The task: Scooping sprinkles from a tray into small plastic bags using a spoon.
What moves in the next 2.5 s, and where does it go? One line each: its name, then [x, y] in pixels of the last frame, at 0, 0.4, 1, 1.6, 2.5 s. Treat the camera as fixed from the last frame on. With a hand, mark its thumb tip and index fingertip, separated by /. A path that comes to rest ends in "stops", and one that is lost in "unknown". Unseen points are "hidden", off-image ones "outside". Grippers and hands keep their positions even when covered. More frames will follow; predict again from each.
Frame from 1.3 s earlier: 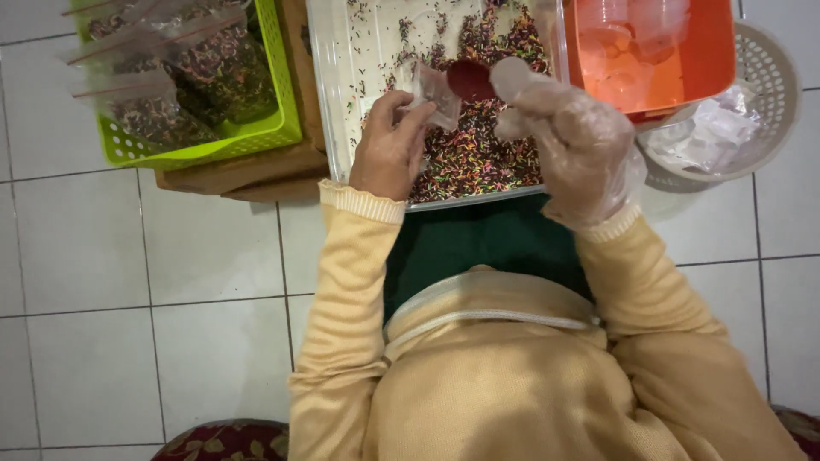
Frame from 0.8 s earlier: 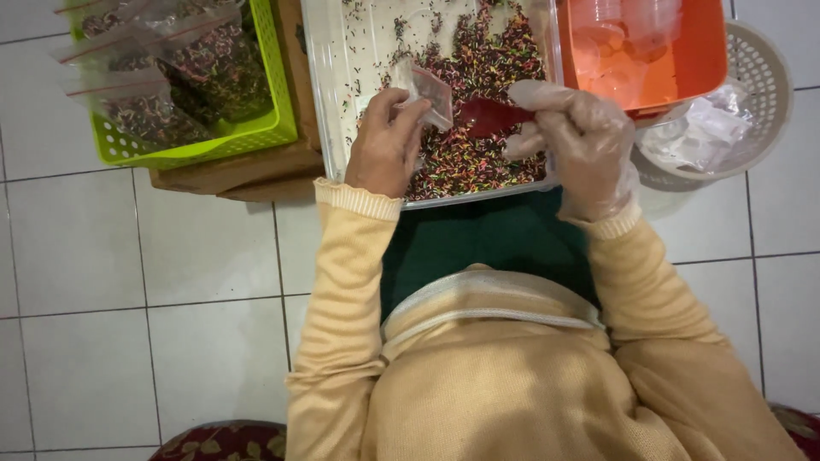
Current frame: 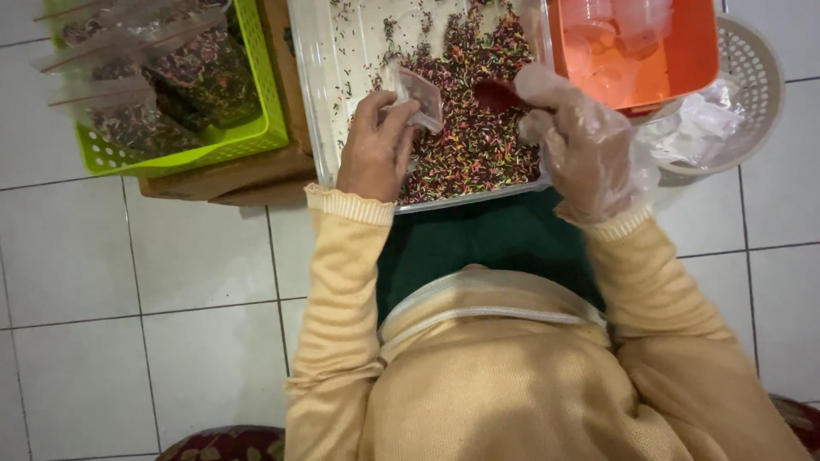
dark red spoon: [500, 96] [492, 97] [440, 66] [460, 77] [462, 85]
right hand: [538, 103]/[541, 97] [532, 95]/[520, 79] [499, 91]/[510, 112] [505, 79]/[487, 76] [513, 93]/[498, 84]

